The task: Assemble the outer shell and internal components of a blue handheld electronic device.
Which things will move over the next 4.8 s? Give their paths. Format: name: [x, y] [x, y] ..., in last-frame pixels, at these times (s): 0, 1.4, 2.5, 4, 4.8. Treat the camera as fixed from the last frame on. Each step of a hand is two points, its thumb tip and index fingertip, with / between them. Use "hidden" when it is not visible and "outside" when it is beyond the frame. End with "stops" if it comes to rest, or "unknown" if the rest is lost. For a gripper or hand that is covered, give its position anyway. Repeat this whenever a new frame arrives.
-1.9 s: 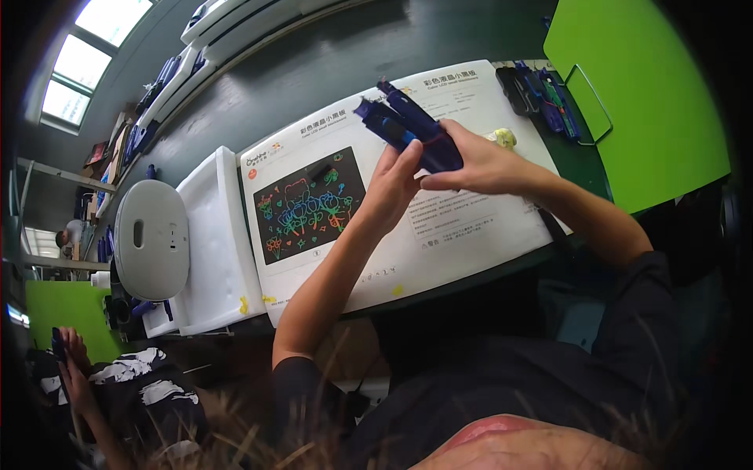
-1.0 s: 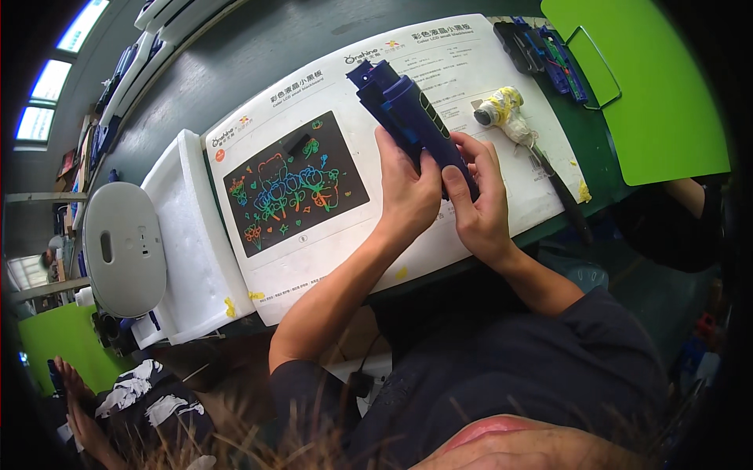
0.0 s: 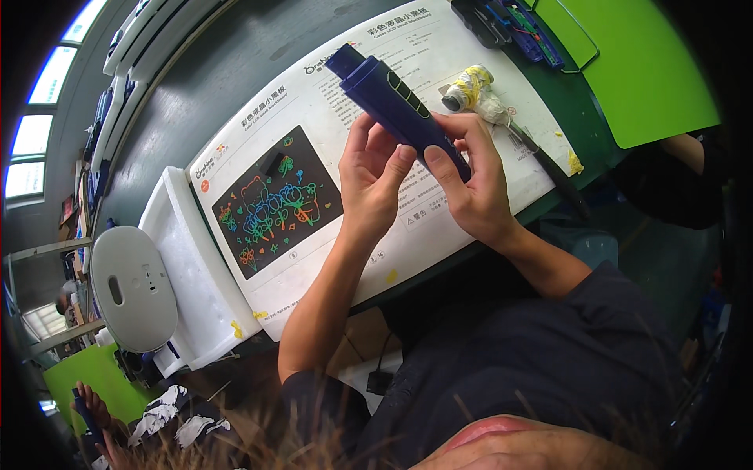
blue handheld device shell: [398, 110] [427, 157] [450, 136] [419, 129] [422, 129]
left hand: [414, 146]/[395, 105] [453, 190]/[412, 128] [401, 154]/[394, 161] [392, 139]/[371, 107] [407, 155]/[381, 123]
right hand: [427, 150]/[432, 122] [470, 94]/[463, 122] [452, 92]/[487, 113] [432, 124]/[435, 102] [479, 82]/[469, 83]

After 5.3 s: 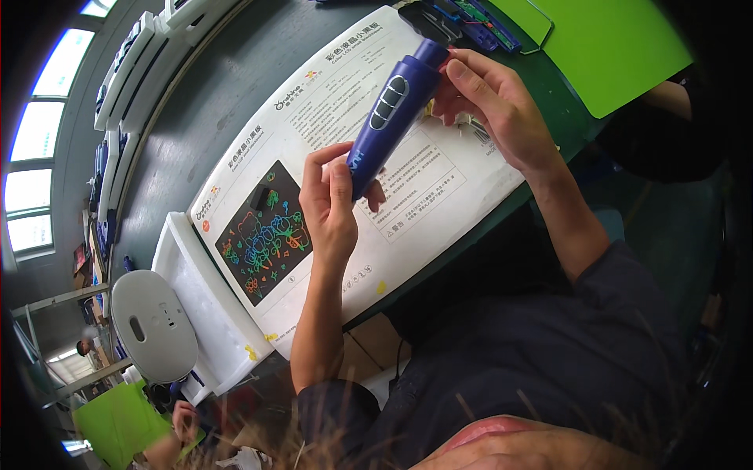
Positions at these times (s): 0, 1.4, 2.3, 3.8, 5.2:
blue handheld device shell: [392, 115] [372, 166] [361, 162] [359, 136] [373, 139]
hammer with tape-wrapped head: [417, 92] [417, 92] [417, 92] [430, 96] [413, 74]
left hand: [338, 164]/[351, 144] [358, 176]/[328, 134] [348, 175]/[328, 141] [360, 172]/[333, 148] [376, 164]/[356, 143]
right hand: [449, 68]/[424, 65] [396, 191]/[364, 132] [372, 142]/[397, 136] [461, 117]/[451, 75] [435, 96]/[415, 43]

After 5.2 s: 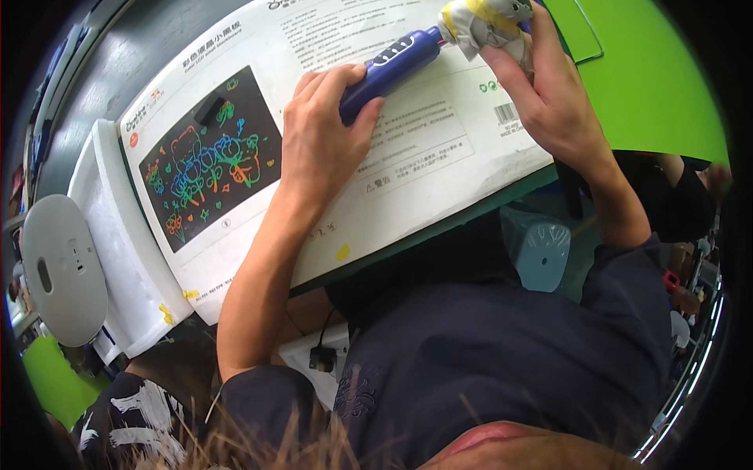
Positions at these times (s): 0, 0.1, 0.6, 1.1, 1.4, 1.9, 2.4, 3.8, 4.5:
blue handheld device shell: [389, 70] [387, 70] [458, 79] [435, 58] outside [170, 31] [156, 38] hidden hidden
blue handheld device shell: outside outside outside outside outside outside outside [358, 86] [335, 86]
hammer with tape-wrapped head: [480, 22] [491, 27] [490, 50] stops
left hand: [379, 101]/[365, 68] [377, 102]/[363, 68] [409, 123]/[416, 104] [414, 127]/[384, 65] [418, 115]/[353, 64] [414, 122]/[398, 104] [403, 102]/[392, 102] [365, 86]/[370, 57] [354, 91]/[348, 68]
right hand: [494, 55]/outside [501, 58]/[509, 13] [433, 111]/[426, 69] [417, 88]/[411, 49] outside [157, 40]/[171, 18] outside [413, 99]/[401, 71] [386, 120]/[383, 83]

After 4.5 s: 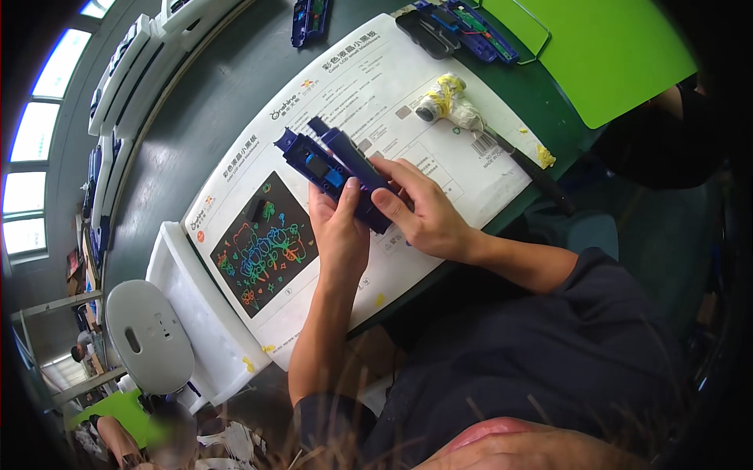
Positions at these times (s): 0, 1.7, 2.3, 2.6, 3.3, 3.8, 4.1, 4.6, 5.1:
blue handheld device shell: [340, 174] [380, 152] [348, 149] [352, 149] [346, 163] [335, 174] [355, 154] stops
open blue shell with circuit board: [474, 31] outside [192, 342] [210, 342] [210, 337] [210, 337] hidden hidden hidden
left hand: [349, 179]/[341, 160] [370, 151]/[360, 129] [339, 160]/[331, 133] [335, 165]/[334, 139] [348, 169]/[328, 152] [350, 182]/[314, 163] [363, 193]/[324, 143] [365, 192]/[328, 143] [371, 190]/[329, 146]
right hand: [372, 200]/[367, 167] [476, 7]/outside [216, 332]/[204, 313] [231, 332]/[210, 317] [380, 195]/[377, 159] [367, 211]/[357, 172] [382, 185]/[373, 154] [381, 191]/[375, 148] [379, 187]/[369, 147]

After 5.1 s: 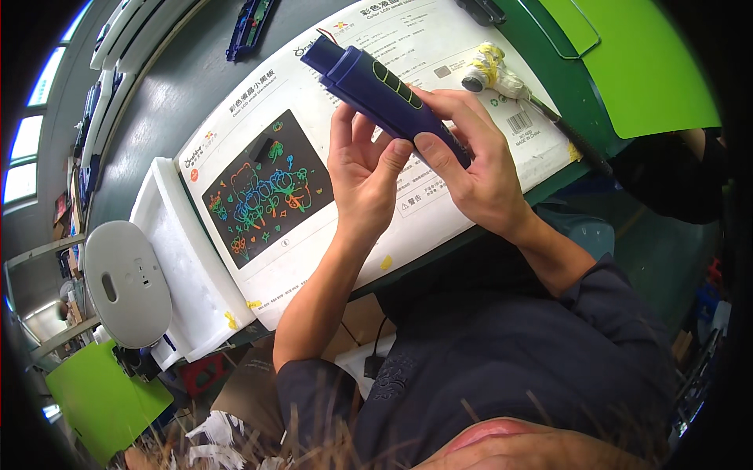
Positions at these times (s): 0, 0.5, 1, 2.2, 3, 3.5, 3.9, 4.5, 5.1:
blue handheld device shell: [386, 100] [387, 112] [413, 178] [403, 214] [403, 200] [412, 189] [392, 189] [408, 144] [400, 156]
hammer with tape-wrapped head: [484, 68] [484, 68] [484, 68] [484, 68] [484, 68] [484, 68] [484, 68] [491, 66] [453, 83]
left hand: [409, 139]/[366, 86] [372, 121]/[357, 80] [452, 219]/[380, 149] [417, 229]/[371, 196] [388, 258]/[354, 240] [399, 254]/[368, 232] [371, 200]/[318, 165] [399, 185]/[383, 156] [400, 191]/[390, 161]
right hand: [421, 137]/[416, 93] [423, 137]/[415, 93] [444, 126]/[436, 139] [405, 201]/[423, 179] [451, 125]/[440, 99] [443, 130]/[426, 110] [420, 212]/[405, 131] [498, 87]/[484, 35] [445, 147]/[404, 85]

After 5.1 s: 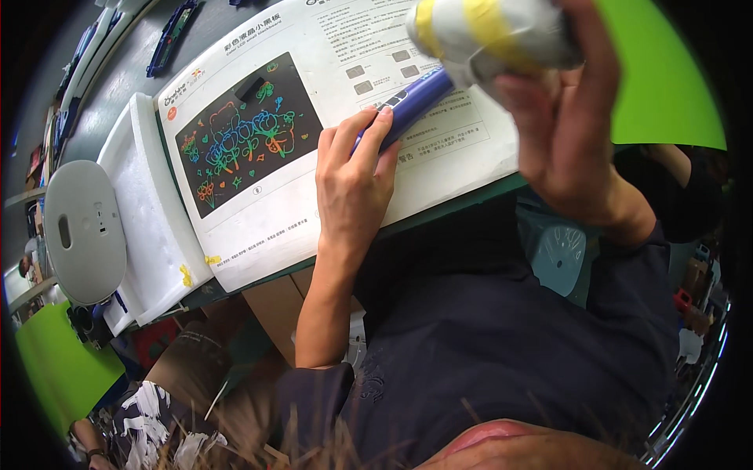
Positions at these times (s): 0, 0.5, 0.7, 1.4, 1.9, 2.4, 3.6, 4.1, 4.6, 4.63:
blue handheld device shell: [402, 112] [435, 120] [434, 128] outside [190, 20] stops
hammer with tape-wrapped head: [492, 33] [503, 59] [500, 64] stops
open blue shell with circuit board: [172, 39] [172, 39] [172, 39] [172, 39] [172, 39] [133, 54] [215, 135] stops
open blue shell with circuit board: outside outside outside outside outside [200, 75] [316, 75] [304, 72] [304, 104] [304, 104]
open blue shell with circuit board: hidden hidden hidden outside outside outside outside outside [430, 150] [430, 153]
left hand: [396, 146]/[395, 111] [420, 157]/[404, 124] [404, 167]/[388, 132] [298, 139]/[258, 114] [162, 48]/[123, 53] [144, 68]/[127, 73] [369, 93]/[292, 54] [353, 84]/[277, 56] [402, 160]/[391, 118] [404, 163]/[391, 122]
right hand: [466, 96]/[450, 17] [513, 89]/[498, 44] [487, 114]/[467, 63] outside [200, 34]/[202, 18] [219, 117]/[202, 111] outside outside [442, 225]/[456, 117] [447, 230]/[452, 120]

